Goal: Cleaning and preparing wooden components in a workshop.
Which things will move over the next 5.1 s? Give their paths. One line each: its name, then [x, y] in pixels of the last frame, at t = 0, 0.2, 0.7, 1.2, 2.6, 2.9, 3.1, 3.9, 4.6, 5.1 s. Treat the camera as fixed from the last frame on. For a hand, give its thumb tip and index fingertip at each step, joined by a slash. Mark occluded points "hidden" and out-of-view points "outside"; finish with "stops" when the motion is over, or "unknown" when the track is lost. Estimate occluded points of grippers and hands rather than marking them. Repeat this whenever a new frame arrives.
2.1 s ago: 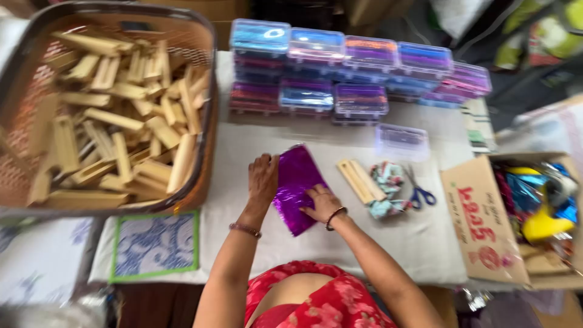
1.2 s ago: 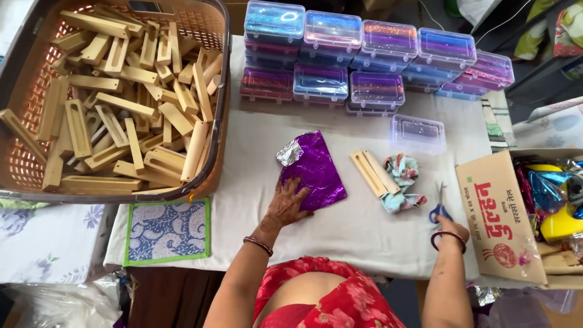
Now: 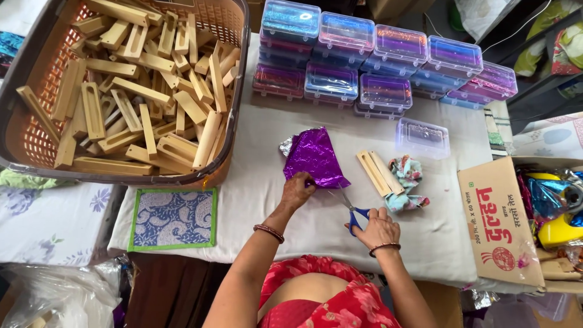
blue-handled scissors: [353, 212] [359, 211] [359, 208] [361, 205] [353, 199] [353, 197] [350, 193] [351, 193] [349, 184] [349, 177]
left hand: [312, 188]/[312, 183] [313, 187]/[313, 182] [306, 170]/[312, 179] [313, 191]/[315, 179] [328, 201]/[301, 162] stops
right hand: [346, 227]/[372, 217] [350, 225]/[377, 217] [351, 221]/[378, 211] [355, 217]/[379, 210] [346, 208]/[368, 206] [344, 206]/[365, 207] [342, 202]/[364, 202] [345, 203]/[363, 205] [343, 194]/[360, 192] [342, 189]/[359, 185]

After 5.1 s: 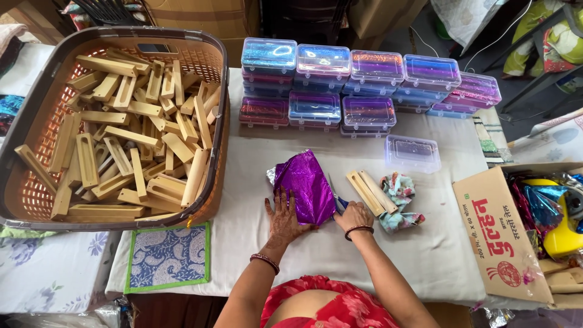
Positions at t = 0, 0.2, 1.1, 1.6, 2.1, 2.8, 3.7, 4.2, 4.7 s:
purple and silver foil sheet: [304, 188] [307, 187] [304, 188] [305, 186] [306, 188] [306, 195] [320, 204] [318, 206] [317, 198]
purple foil offcut: hidden hidden hidden hidden hidden [312, 206] [446, 212] [449, 215] [448, 222]
blue-handled scissors: [339, 201] [338, 200] [329, 183] [327, 172] [329, 166] [319, 200] [444, 215] [438, 206] [445, 225]
left hand: [319, 229]/[291, 191] [320, 228]/[291, 189] [319, 226]/[290, 189] [320, 226]/[289, 189] [319, 226]/[290, 190] [290, 197]/[285, 185] [287, 200]/[287, 193] [292, 207]/[294, 189] [294, 207]/[295, 188]
right hand: [333, 214]/[351, 208] [335, 212]/[348, 207] [325, 194]/[339, 193] [324, 183]/[336, 181] [327, 175]/[336, 177] [327, 208]/[328, 193] [443, 230]/[463, 229] [433, 207]/[441, 203] [378, 201]/[385, 187]

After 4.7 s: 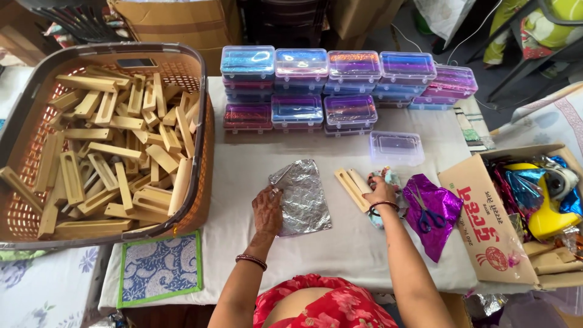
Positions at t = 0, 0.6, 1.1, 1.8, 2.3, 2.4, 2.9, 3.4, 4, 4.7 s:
purple and silver foil sheet: [302, 198] [299, 194] [293, 190] stops
pair of slotted wooden pieces: [354, 190] [348, 183] [298, 208] [300, 206] [300, 205] [291, 208] [300, 205] [291, 207] stops
light blue floral rag: [387, 191] [387, 191] [387, 191] [387, 191] [342, 188] [303, 201] [327, 202] [304, 202] [304, 200] [316, 204]
left hand: [280, 208]/[279, 189] [292, 217]/[283, 201] [290, 222]/[285, 195] [281, 216]/[283, 203] [281, 216]/[282, 201] [282, 217]/[281, 202] [279, 218]/[279, 205] [278, 218]/[276, 203] [273, 219]/[276, 202] [277, 216]/[275, 201]
right hand: [362, 195]/[368, 181] [350, 196]/[356, 185] [311, 217]/[306, 203] [317, 211]/[313, 196] [338, 193]/[338, 184] [297, 205]/[298, 193] [323, 206]/[325, 198] [315, 208]/[301, 193] [315, 207]/[305, 196] [322, 203]/[316, 192]

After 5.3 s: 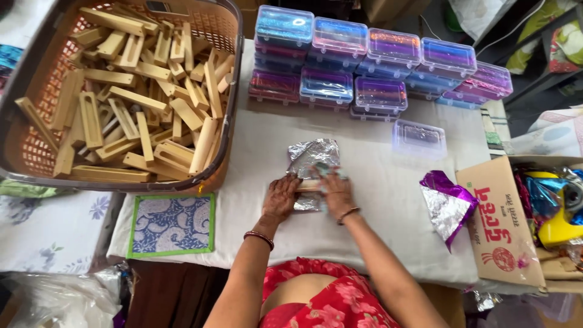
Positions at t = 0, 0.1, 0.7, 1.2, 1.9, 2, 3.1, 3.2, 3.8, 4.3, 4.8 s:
light blue floral rag: [326, 178] [345, 175] [353, 174] [389, 173] stops
left hand: [299, 194]/[298, 179] [300, 194]/[300, 179] [298, 195]/[299, 182] [295, 192]/[298, 181] [310, 206]/[303, 191] [303, 205]/[300, 188] [297, 181]/[296, 177] [297, 181]/[298, 177] [309, 190]/[311, 187] [310, 194]/[308, 185] [308, 194]/[308, 185]
right hand: [320, 191]/[315, 173] [345, 188]/[340, 170] [348, 185]/[345, 181] [331, 205]/[330, 196] [338, 191]/[340, 187] [336, 190]/[340, 186] [320, 190]/[313, 180] [321, 192]/[314, 180] [324, 192]/[316, 179] [334, 187]/[336, 178] [327, 196]/[324, 183]

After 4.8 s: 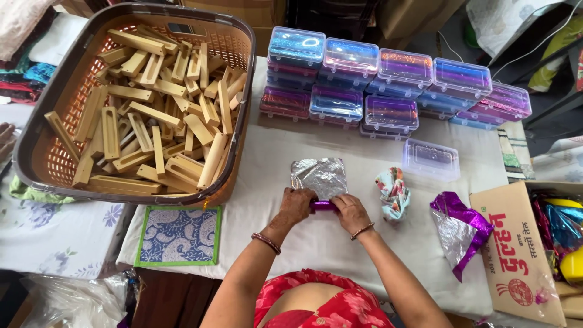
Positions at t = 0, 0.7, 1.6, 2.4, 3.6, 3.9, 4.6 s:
purple and silver foil sheet: [320, 184] [322, 186] [323, 195] stops
left hand: [315, 210]/[315, 200] [312, 204]/[313, 197] [312, 205]/[310, 200] [307, 189]/[307, 182] [316, 196]/[311, 187] [311, 195]/[310, 187] [310, 200]/[314, 187]
right hand: [334, 213]/[331, 199] [336, 209]/[333, 196] [333, 218]/[333, 204] [332, 207]/[330, 195] [334, 197]/[330, 188] [333, 200]/[331, 187] [334, 203]/[330, 189]

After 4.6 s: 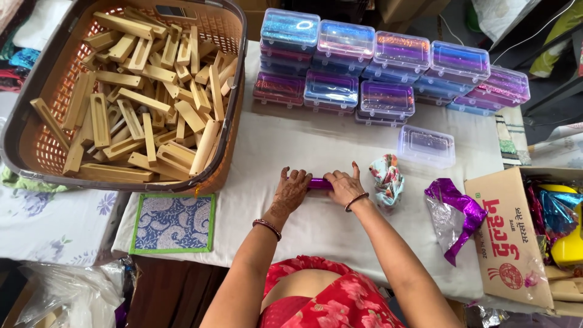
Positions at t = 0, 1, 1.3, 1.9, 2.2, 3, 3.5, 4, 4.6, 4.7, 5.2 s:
purple and silver foil sheet: [319, 183] [318, 189] [319, 195] [332, 198] [330, 195] [321, 196] [332, 203] [337, 206] [336, 189] [335, 177] [330, 160]
clear plastic hinged box: [425, 146] [425, 146] [425, 146] [425, 146] [429, 147] [338, 160] [339, 166] [339, 166] [340, 168] [340, 167] [341, 159]
left hand: [305, 188]/[308, 175] [311, 198]/[312, 180] [310, 200]/[311, 191] [316, 199]/[317, 191] [316, 198]/[316, 190] [313, 199]/[314, 191] [331, 204]/[329, 197] [328, 171]/[323, 177] [329, 155]/[327, 159] [328, 149]/[331, 153] [325, 173]/[325, 168]
right hand: [328, 191]/[325, 176] [334, 193]/[324, 182] [330, 196]/[326, 189] [407, 171]/[426, 157] [413, 166]/[418, 149] [316, 178]/[314, 170] [343, 207]/[336, 197] [353, 216]/[350, 203] [352, 197]/[350, 184] [351, 185]/[349, 174] [342, 169]/[340, 157]

